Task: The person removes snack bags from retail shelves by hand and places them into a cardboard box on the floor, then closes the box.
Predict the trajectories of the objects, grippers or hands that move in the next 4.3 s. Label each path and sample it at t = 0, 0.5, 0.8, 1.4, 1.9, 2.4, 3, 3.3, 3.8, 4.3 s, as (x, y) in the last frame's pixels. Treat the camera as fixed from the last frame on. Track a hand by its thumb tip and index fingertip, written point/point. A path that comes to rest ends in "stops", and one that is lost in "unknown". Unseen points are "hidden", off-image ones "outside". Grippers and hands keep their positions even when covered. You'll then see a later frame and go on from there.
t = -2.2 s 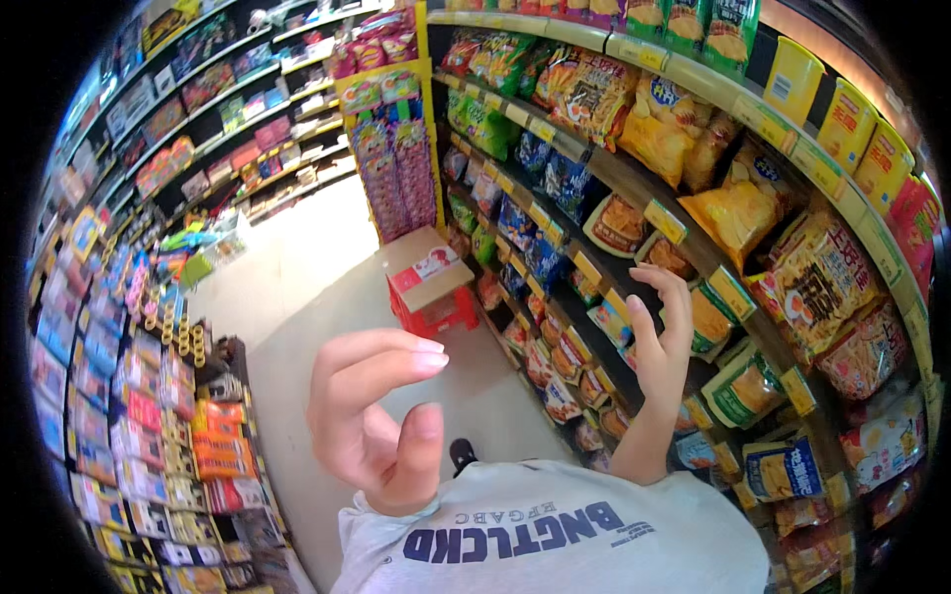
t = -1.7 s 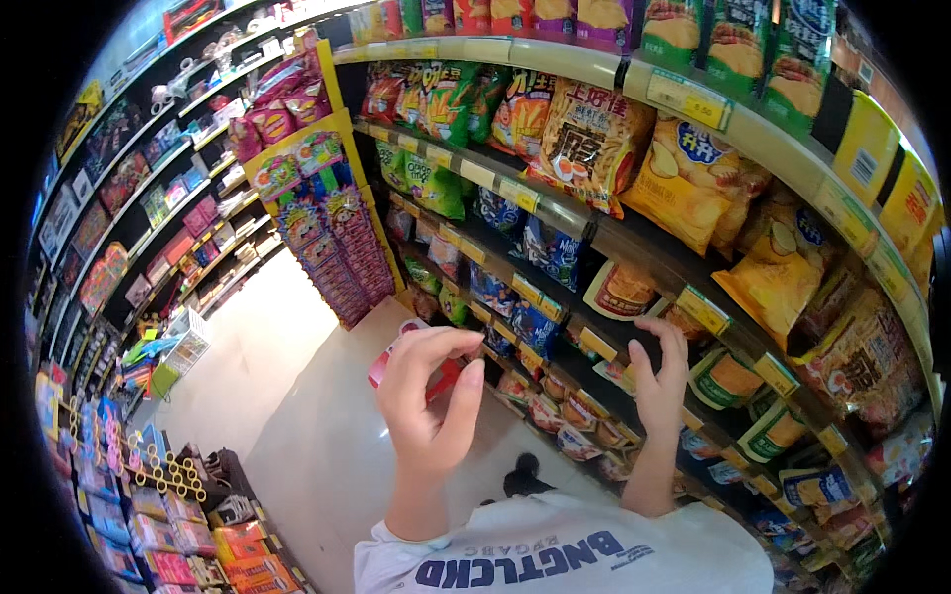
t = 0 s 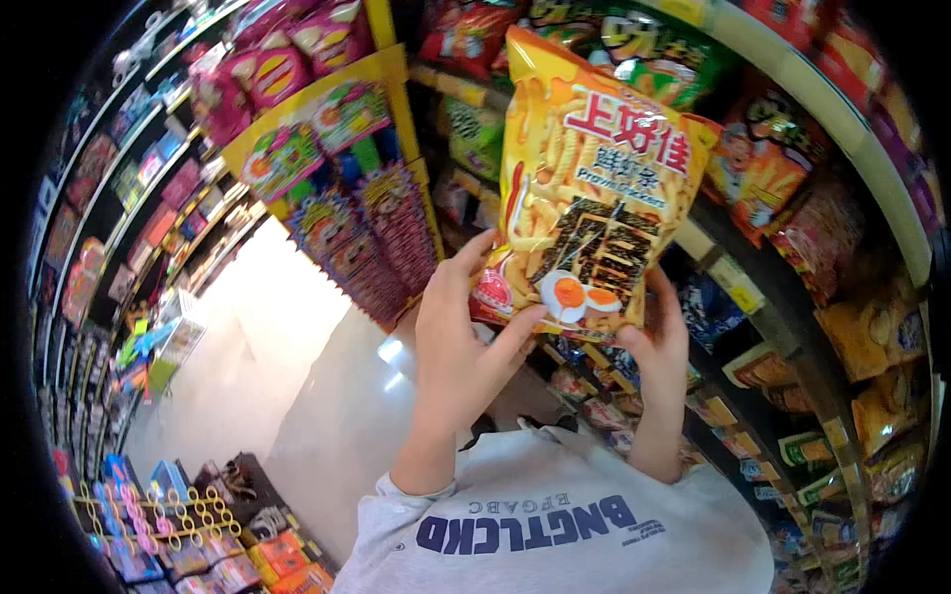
yellow prawn cracker bag: (591, 196) (431, 283) (456, 369) (411, 350) stops
yellow honey butter chip bag: (872, 327) (872, 327) (872, 327) (872, 327) (872, 327) (872, 327) (872, 327) (872, 327) (872, 327) (883, 361)
left hand: (539, 312)/(492, 239) (434, 316)/(422, 308) (460, 383)/(459, 390) (429, 386)/(413, 391) (455, 453)/(438, 452) (441, 380)/(443, 384) (745, 293)/(766, 267) (796, 258)/(797, 216) (801, 269)/(800, 215) (803, 277)/(797, 206)
right hand: (620, 328)/(654, 262) (468, 311)/(482, 287) (479, 373)/(483, 367) (437, 356)/(441, 347) (522, 379)/(527, 373) (575, 365)/(572, 364) (793, 326)/(805, 305) (818, 301)/(843, 291) (812, 302)/(842, 286) (855, 367)/(888, 365)

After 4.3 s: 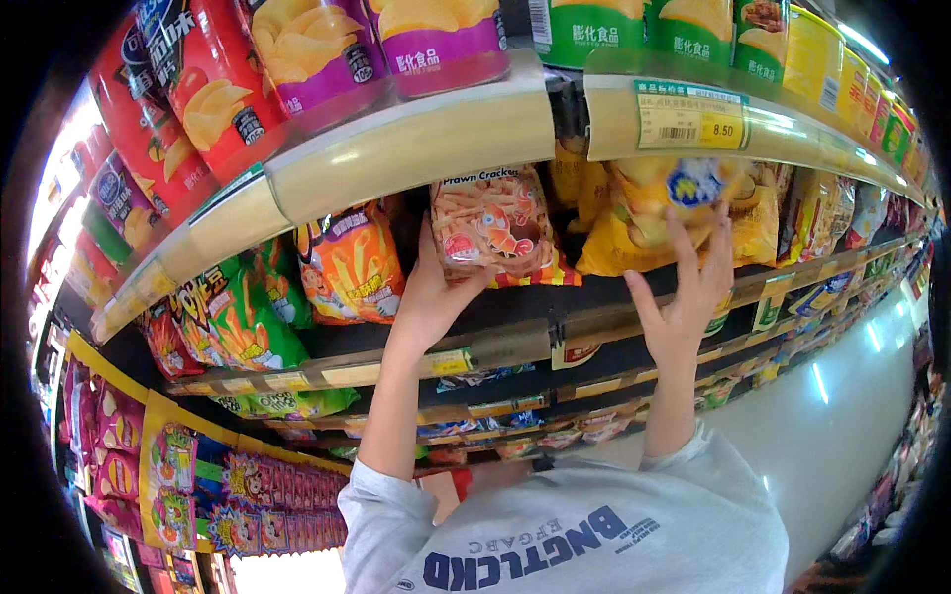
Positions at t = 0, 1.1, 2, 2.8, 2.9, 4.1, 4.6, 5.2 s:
red prawn cracker bag: (495, 223) (489, 249) (413, 417) (307, 491) (315, 509) (367, 498) stops
left hand: (492, 270)/(433, 213) (459, 299)/(407, 235) (378, 481)/(354, 396) (335, 530)/(321, 501) (339, 534)/(329, 519) (402, 507)/(398, 513) (436, 558)/(438, 556) (392, 539)/(393, 530)
right hand: (636, 268)/(676, 214) (586, 310)/(591, 248) (468, 518)/(542, 446) (394, 510)/(379, 467) (377, 508)/(366, 478) (387, 486)/(382, 467) (427, 489)/(427, 479) (418, 489)/(417, 484)

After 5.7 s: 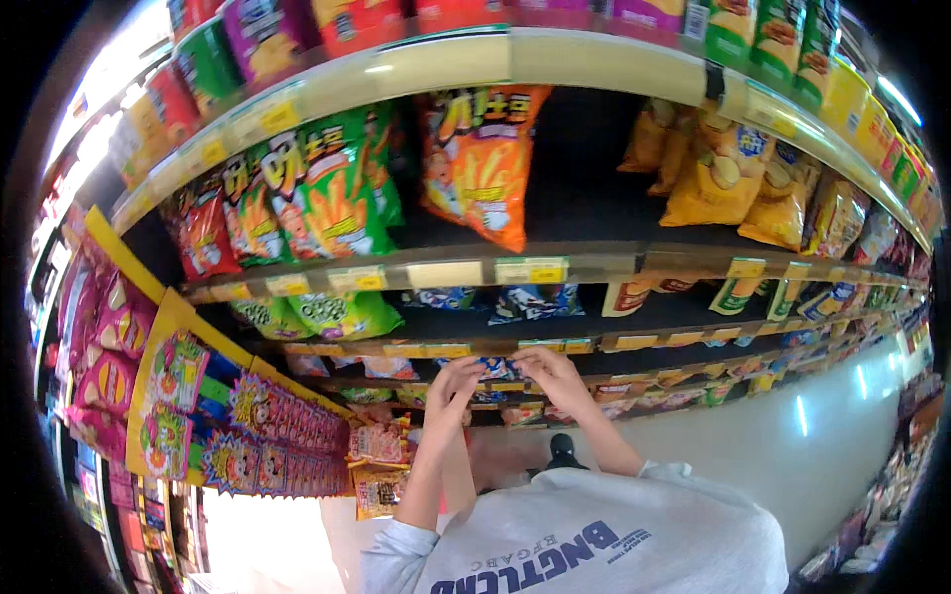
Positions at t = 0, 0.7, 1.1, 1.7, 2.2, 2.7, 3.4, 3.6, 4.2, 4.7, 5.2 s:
yellow honey butter chip bag: (718, 175) (718, 175) (716, 187) (705, 203) (621, 281) (423, 386) (411, 457) (465, 472) (471, 483) (453, 490) (453, 490)
left hand: (475, 378)/(474, 360) (696, 243)/(691, 191) (699, 221)/(675, 168) (696, 233)/(656, 181) (591, 376)/(549, 291) (410, 483)/(344, 433) (397, 494)/(376, 494) (447, 493)/(435, 495) (445, 507)/(440, 523) (413, 534)/(415, 528) (430, 460)/(429, 446)
right hand: (524, 365)/(518, 359) (750, 254)/(761, 233) (734, 228)/(754, 202) (747, 266)/(745, 217) (657, 354)/(635, 302) (453, 467)/(440, 399) (401, 469)/(391, 455) (438, 475)/(432, 467) (444, 470)/(435, 451) (434, 443)/(430, 440) (480, 398)/(476, 390)

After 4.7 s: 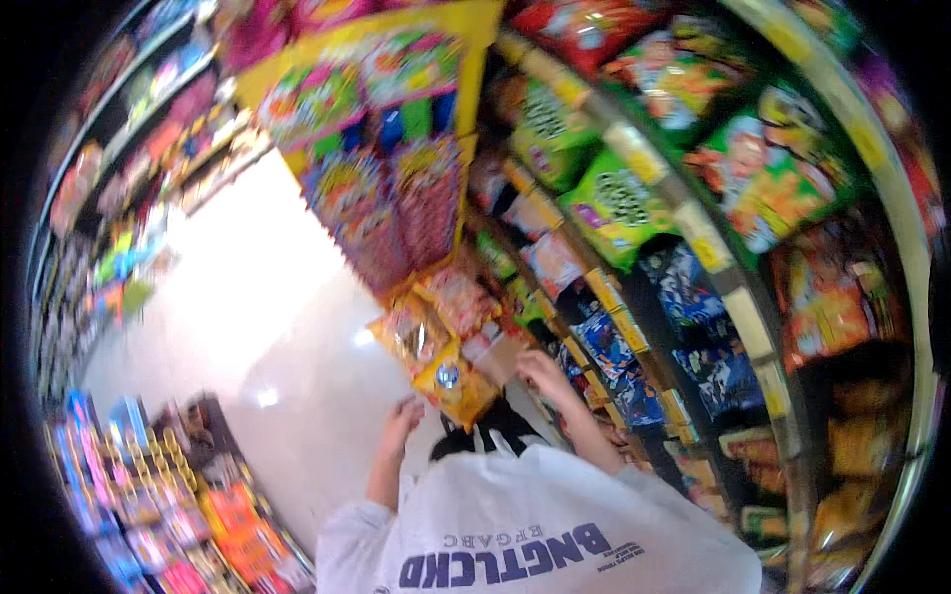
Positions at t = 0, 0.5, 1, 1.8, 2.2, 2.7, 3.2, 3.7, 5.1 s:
yellow honey butter chip bag: (862, 442) (862, 442) (862, 442) (854, 448) (849, 455) (805, 523) (660, 457) (473, 375) (492, 352)
left hand: (412, 403)/(414, 397) (521, 385)/(527, 372) (737, 504)/(757, 484) (854, 439)/(861, 402) (827, 453)/(846, 419) (807, 466)/(827, 457) (612, 419)/(639, 391) (469, 385)/(467, 375) (473, 388)/(471, 388)
right hand: (520, 366)/(517, 358) (612, 393)/(612, 380) (762, 512)/(778, 491) (852, 484)/(866, 463) (829, 497)/(854, 466) (817, 513)/(848, 492) (686, 456)/(722, 394) (495, 362)/(489, 362) (510, 365)/(513, 349)

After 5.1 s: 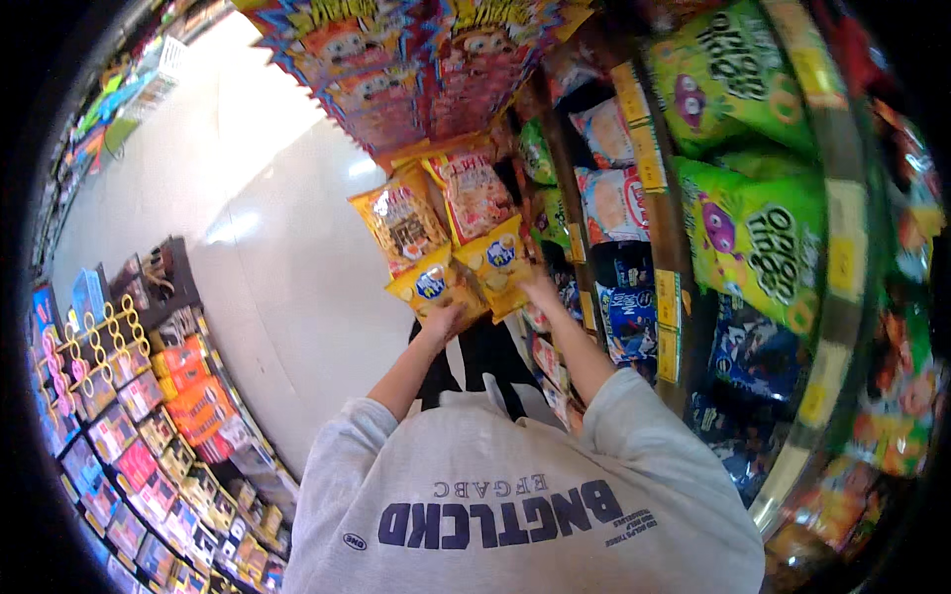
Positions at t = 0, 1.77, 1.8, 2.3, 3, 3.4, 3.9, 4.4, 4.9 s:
yellow honey butter chip bag: (435, 288) hidden hidden hidden (482, 344) stops
yellow honey butter chip bag: (501, 266) hidden hidden hidden (545, 297) stops
yellow honey butter chip bag: outside outside outside outside outside (617, 576) outside (559, 520) (509, 365)
left hand: (464, 302)/(462, 299) outside outside outside/(749, 577) outside/(695, 576) (588, 558)/(588, 505) (584, 539)/(574, 497) (527, 433)/(515, 404) (479, 313)/(471, 303)
right hand: (514, 286)/(523, 267) outside outside outside outside/(701, 589) (593, 553)/(624, 506) (602, 535)/(623, 489) (551, 426)/(544, 389) (501, 308)/(496, 293)

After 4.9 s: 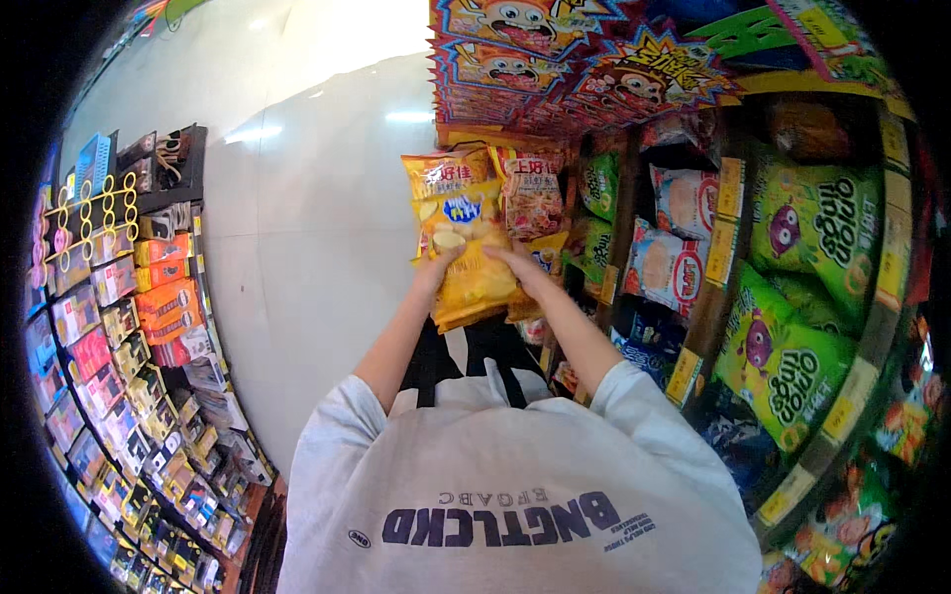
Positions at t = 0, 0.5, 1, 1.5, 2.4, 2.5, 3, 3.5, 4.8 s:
yellow honey butter chip bag: (468, 249) (455, 196) (489, 152) stops
yellow honey butter chip bag: outside outside outside outside outside outside (729, 589) outside (469, 286)
left hand: (464, 247)/(460, 243) (434, 246)/(404, 234) (403, 287)/(390, 270) (556, 347)/(565, 325) outside outside outside/(773, 574) outside (434, 321)/(454, 262)
right hand: (486, 251)/(487, 244) (481, 226)/(496, 214) (551, 300)/(543, 293) (604, 425)/(598, 403) outside outside outside outside (496, 325)/(506, 288)

